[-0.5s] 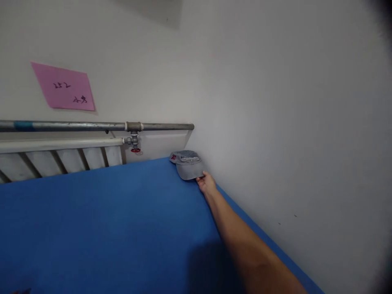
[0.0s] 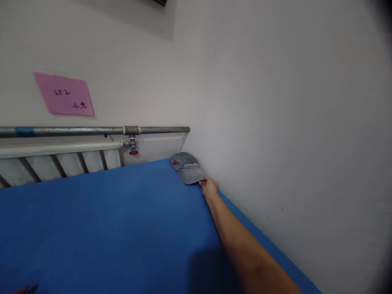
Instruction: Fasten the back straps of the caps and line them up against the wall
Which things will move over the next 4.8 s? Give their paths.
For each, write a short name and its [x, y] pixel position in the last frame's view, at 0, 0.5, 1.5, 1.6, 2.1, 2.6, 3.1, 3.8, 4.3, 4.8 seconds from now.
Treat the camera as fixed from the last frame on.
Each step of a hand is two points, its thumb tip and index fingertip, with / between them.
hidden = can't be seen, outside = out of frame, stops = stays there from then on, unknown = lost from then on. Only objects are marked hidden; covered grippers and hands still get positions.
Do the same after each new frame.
white cap with small polo logo: hidden hidden hidden hidden [110, 283] outside outside outside outside outside

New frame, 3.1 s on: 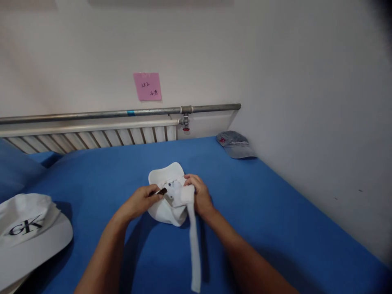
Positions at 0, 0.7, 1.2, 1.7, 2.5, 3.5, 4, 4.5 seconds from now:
white cap with small polo logo: [169, 194] [162, 197] [161, 202] [163, 201] stops
left hand: [165, 201]/[163, 202] [155, 197]/[157, 195] [153, 202]/[154, 199] [152, 200]/[153, 197] [150, 200]/[151, 196] [154, 201]/[154, 201] [157, 204]/[156, 202] [157, 205]/[156, 203]
right hand: [185, 189]/[184, 189] [169, 200]/[164, 205] [171, 195]/[171, 193] [167, 200]/[167, 200] [164, 201]/[168, 202] [164, 206]/[168, 206] [163, 207]/[162, 208] [163, 208]/[162, 211]

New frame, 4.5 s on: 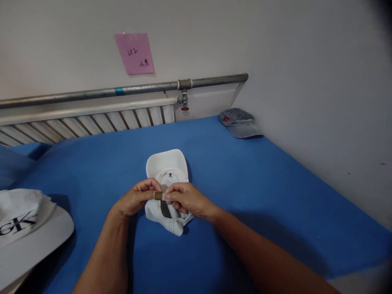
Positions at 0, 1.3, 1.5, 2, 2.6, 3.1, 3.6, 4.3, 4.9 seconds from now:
right hand: [166, 196]/[166, 199] [162, 195]/[165, 195] [163, 195]/[167, 194] [163, 194]/[166, 193] [161, 195]/[164, 192] [162, 198]/[165, 190] [162, 199]/[164, 193] [162, 199]/[164, 194] [165, 201]/[168, 192]

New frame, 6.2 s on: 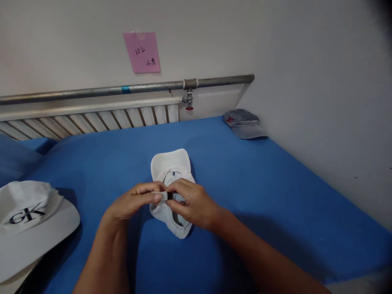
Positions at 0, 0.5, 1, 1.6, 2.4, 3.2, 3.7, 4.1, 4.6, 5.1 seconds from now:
left hand: [161, 195]/[155, 205] [158, 196]/[153, 206] [159, 185]/[160, 192] [170, 200]/[170, 208] [171, 199]/[167, 205] [164, 198]/[166, 192] [167, 190]/[170, 189] [165, 202]/[174, 197] [165, 196]/[172, 181] [169, 187]/[168, 176]
right hand: [170, 201]/[165, 196] [174, 201]/[170, 197] [174, 204]/[169, 199] [170, 202]/[171, 199] [174, 197]/[176, 207] [183, 190]/[184, 199] [179, 192]/[173, 194] [178, 194]/[173, 196] [174, 197]/[173, 198] [177, 190]/[176, 195]

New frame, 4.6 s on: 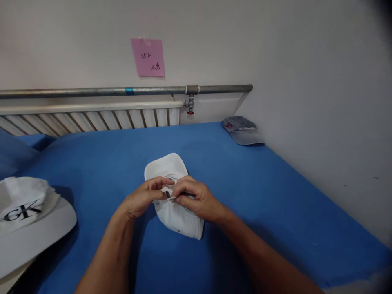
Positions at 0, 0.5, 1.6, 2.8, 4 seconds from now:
white cap with small polo logo: [173, 195] [173, 192] [172, 193] [177, 193] [180, 200]
left hand: [166, 196]/[174, 182] [171, 187]/[170, 177] [173, 189]/[170, 179] [174, 193]/[173, 186] [182, 204]/[180, 204]
right hand: [176, 197]/[175, 198] [178, 191]/[178, 195] [177, 192]/[176, 195] [181, 193]/[182, 194] [191, 195]/[187, 188]

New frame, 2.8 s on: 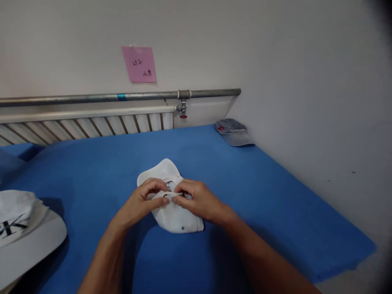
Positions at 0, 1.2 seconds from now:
white cap with small polo logo: [170, 198] [173, 205]
left hand: [168, 198]/[167, 191] [175, 209]/[174, 209]
right hand: [175, 197]/[175, 198] [184, 199]/[180, 192]

